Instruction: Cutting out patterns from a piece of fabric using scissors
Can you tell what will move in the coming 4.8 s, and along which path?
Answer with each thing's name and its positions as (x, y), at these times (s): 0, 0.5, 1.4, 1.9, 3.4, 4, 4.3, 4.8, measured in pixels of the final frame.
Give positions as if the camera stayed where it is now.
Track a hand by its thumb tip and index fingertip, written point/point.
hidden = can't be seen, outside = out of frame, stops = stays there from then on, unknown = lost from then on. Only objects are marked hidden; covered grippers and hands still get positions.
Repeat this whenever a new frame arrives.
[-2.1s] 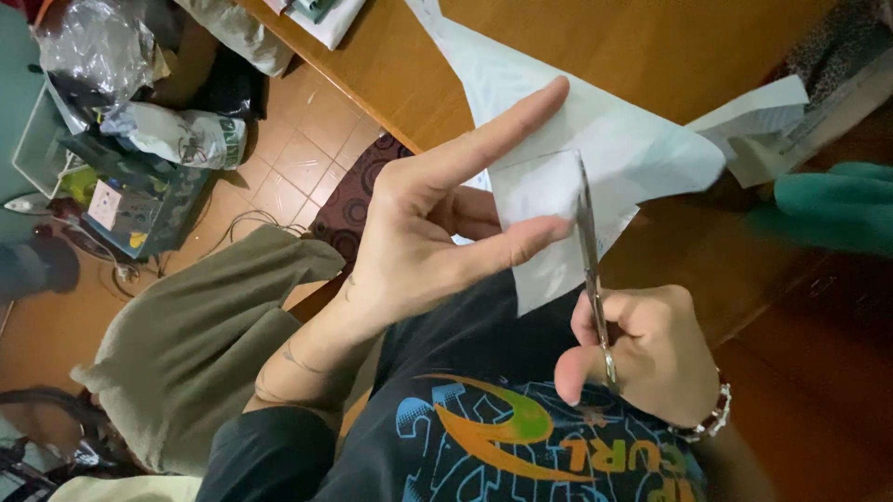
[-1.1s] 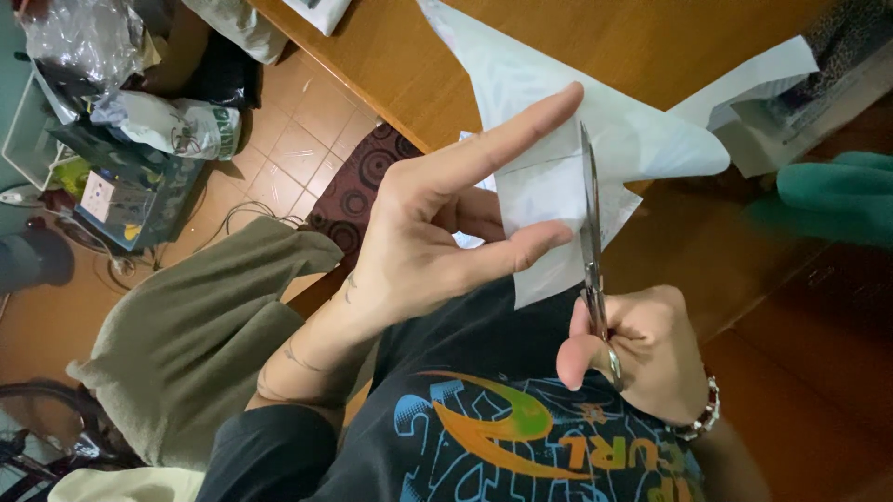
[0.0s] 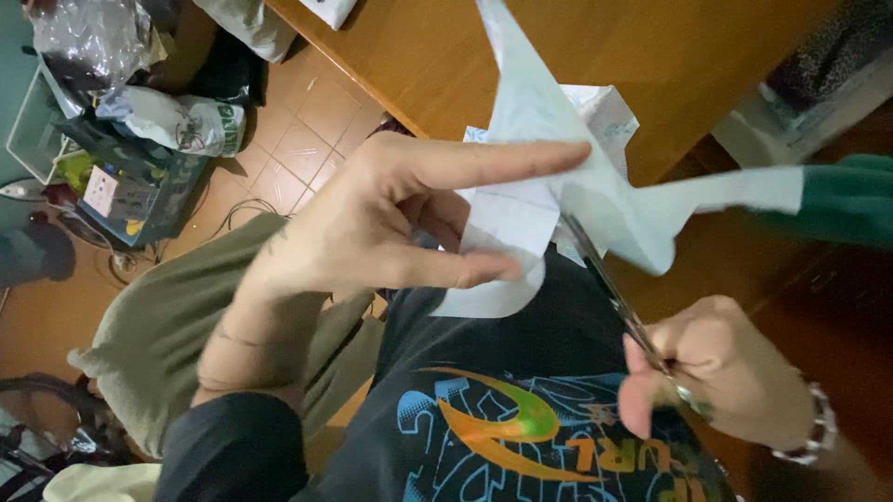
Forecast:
metal scissors: (628, 318) (647, 342) (653, 346) (645, 342) outside outside outside (848, 13)
large leaf-print fabric piece with white back: (586, 181) (577, 184) (587, 190) (600, 190) outside (718, 113) (727, 87) (675, 132)
small leaf-print fabric rectangle: (505, 230) (513, 288) (532, 297) (544, 303) outside outside outside outside
left hand: (518, 282)/(572, 159) (509, 333)/(605, 263) (522, 339)/(614, 264) (530, 338)/(625, 274) outside (579, 71)/outside outside (581, 112)/(590, 83)
right hand: (607, 421)/(663, 408) (668, 473)/(741, 416) (654, 454)/(733, 415) (652, 440)/(713, 437) outside (831, 102)/(816, 83) (821, 69)/(796, 90) (727, 78)/(714, 65)

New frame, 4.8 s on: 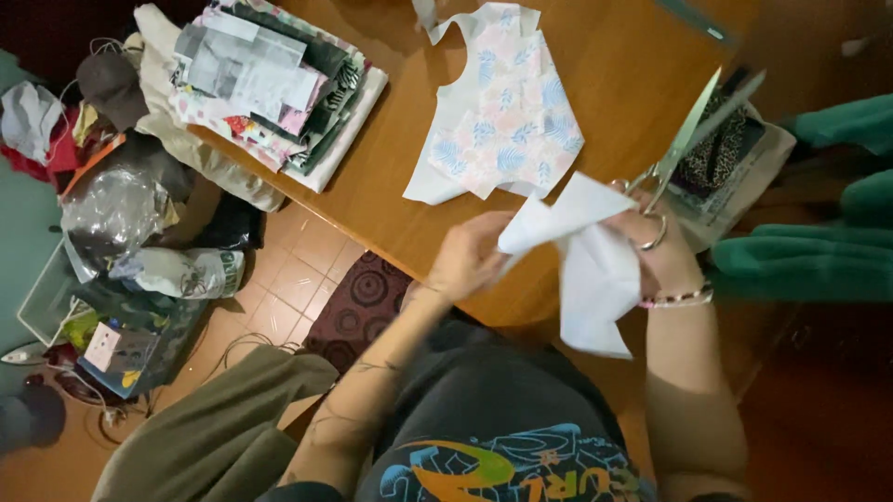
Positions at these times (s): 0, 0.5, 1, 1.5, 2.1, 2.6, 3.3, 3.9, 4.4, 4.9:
metal scissors: (667, 170) (667, 171) (643, 171) (667, 194) (603, 368) (589, 369) (601, 379) (600, 381) (597, 385) (599, 397)
large leaf-print fabric piece with white back: (586, 251) (485, 220) (533, 196) (531, 228) (447, 248) (506, 303) (515, 308) (499, 304) (483, 313) (471, 324)
left hand: (516, 243)/(519, 223) (381, 278)/(451, 228) (483, 261)/(508, 263) (485, 267)/(488, 235) (448, 281)/(447, 225) (475, 342)/(487, 271) (484, 353)/(500, 273) (486, 356)/(502, 278) (478, 359)/(495, 284) (463, 368)/(488, 304)
right hand: (607, 214)/(598, 205) (599, 178)/(626, 199) (574, 180)/(577, 177) (594, 201)/(590, 201) (602, 457)/(619, 408) (598, 477)/(606, 418) outside/(615, 431) outside/(629, 436) (615, 500)/(635, 445) outside/(649, 465)

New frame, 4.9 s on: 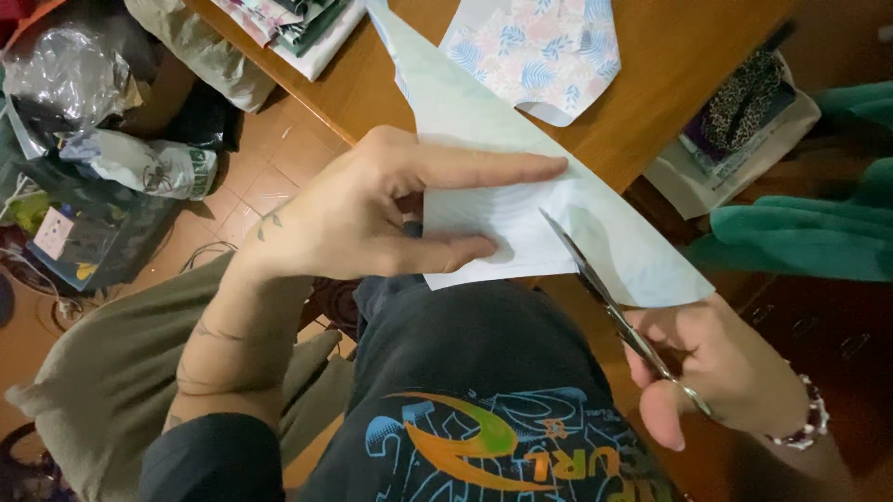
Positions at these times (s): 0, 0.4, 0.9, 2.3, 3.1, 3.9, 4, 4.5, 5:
metal scissors: (618, 318) (638, 345) (622, 353) (610, 340) (612, 337) (626, 319) (623, 312) (598, 309) (595, 311)
large leaf-print fabric piece with white back: (523, 198) (511, 238) (494, 270) (515, 265) (512, 265) (555, 151) (563, 145) (594, 181) (584, 185)
left hand: (501, 254)/(552, 171) (478, 261)/(552, 218) (494, 277)/(554, 251) (511, 274)/(573, 244) (495, 272)/(563, 234) (524, 213)/(556, 114) (529, 209)/(566, 115) (555, 253)/(604, 158) (554, 262)/(603, 160)
right hand: (645, 425)/(655, 390) (645, 452)/(692, 403) (677, 478)/(707, 410) (664, 470)/(680, 381) (641, 427)/(688, 371) (606, 410)/(664, 370) (608, 414)/(657, 367) (609, 417)/(615, 366) (598, 406)/(613, 367)

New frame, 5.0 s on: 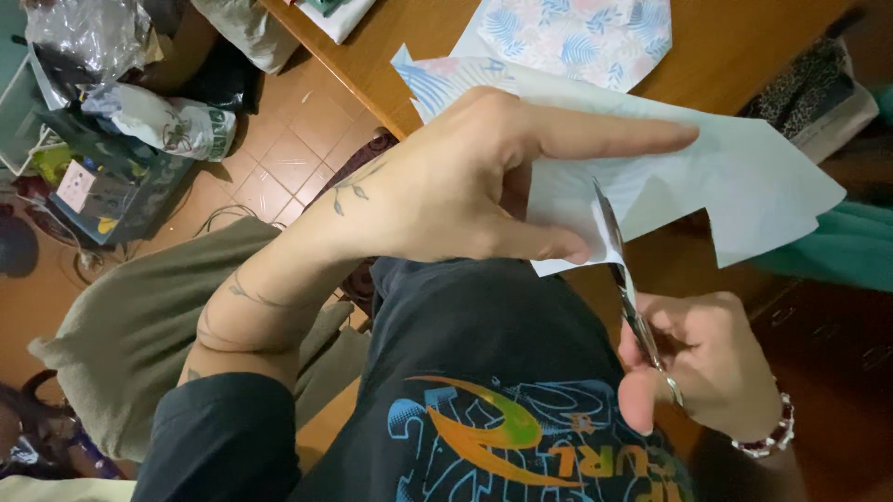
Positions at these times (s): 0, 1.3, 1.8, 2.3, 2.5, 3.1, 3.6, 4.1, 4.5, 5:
metal scissors: (631, 310) (616, 321) (615, 319) (612, 311) (610, 311) (631, 339) (622, 285) (634, 288) (641, 287) (645, 277)
large leaf-print fabric piece with white back: (649, 174) (616, 198) (620, 212) (622, 212) (617, 208) (642, 169) (676, 89) (712, 102) (715, 109) (710, 102)
left hand: (601, 258)/(678, 146) (569, 260)/(642, 152) (571, 278)/(652, 177) (568, 275)/(651, 177) (567, 276)/(646, 177) (575, 155)/(629, 105) (604, 192)/(600, 76) (637, 226)/(645, 129) (645, 232)/(648, 130) (641, 225)/(643, 124)
right hand: (629, 411)/(643, 369) (604, 426)/(637, 380) (600, 426)/(629, 378) (591, 409)/(632, 381) (592, 408)/(630, 380) (597, 397)/(625, 377) (576, 377)/(601, 363) (599, 377)/(586, 333) (613, 381)/(597, 338) (608, 369)/(609, 345)

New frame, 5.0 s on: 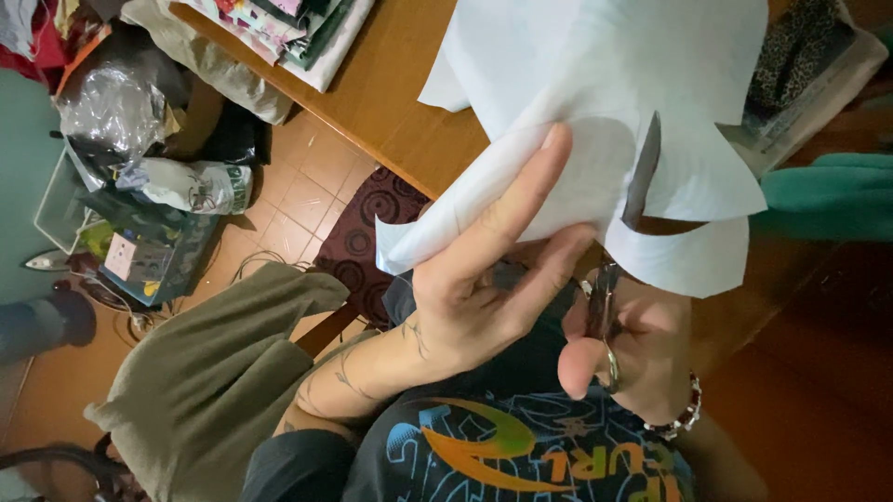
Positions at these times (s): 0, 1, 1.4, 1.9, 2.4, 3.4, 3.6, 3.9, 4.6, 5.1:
metal scissors: (608, 279) (633, 257) (634, 259) (626, 254) (637, 278) (660, 347) (658, 342) (647, 339) (596, 322) (595, 316)
large leaf-print fabric piece with white back: (614, 112) (635, 120) (665, 124) (646, 120) (659, 136) (619, 210) (621, 194) (621, 159) (587, 161) (581, 154)
left hand: (584, 233)/(552, 144) (594, 257)/(587, 188) (591, 270)/(584, 195) (579, 271)/(569, 186) (551, 282)/(511, 132) (501, 328)/(522, 150) (503, 319)/(528, 146) (508, 252)/(529, 172) (533, 271)/(545, 159) (525, 268)/(535, 155)
right hand: (573, 377)/(591, 349) (600, 382)/(596, 305) (616, 381)/(614, 195) (599, 383)/(591, 293) (633, 327)/(640, 377) (649, 456)/(717, 412) (646, 447)/(718, 411) (630, 446)/(696, 400) (592, 461)/(620, 389) (590, 437)/(619, 390)

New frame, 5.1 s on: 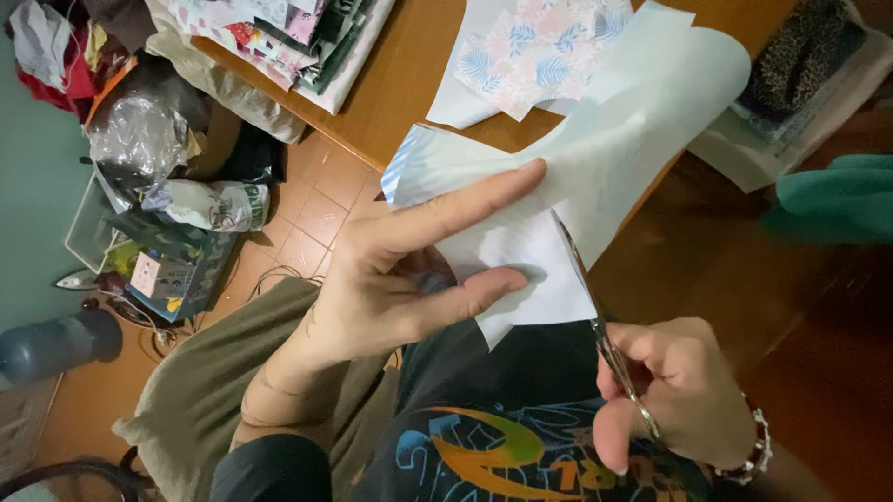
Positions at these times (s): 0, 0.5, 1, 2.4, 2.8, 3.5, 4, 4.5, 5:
metal scissors: (600, 328) (598, 329) (607, 347) (633, 361) (670, 363) (673, 353) (678, 355) (675, 345) (681, 338)
large leaf-print fabric piece with white back: (572, 174) (556, 170) (546, 216) (541, 211) (540, 244) (552, 265) (561, 260) (555, 253) (550, 251)
left hand: (523, 284)/(527, 177) (521, 292)/(515, 160) (553, 337)/(551, 170) (486, 356)/(568, 227) (494, 378)/(550, 329) (500, 375)/(575, 337) (498, 374)/(575, 334) (492, 364)/(568, 320) (491, 356)/(560, 316)
right hand: (596, 450)/(627, 402) (579, 446)/(629, 405) (628, 465)/(607, 397) outside/(700, 418) outside/(742, 402) outside/(707, 377) outside/(736, 390) outside/(745, 384) (701, 472)/(751, 377)

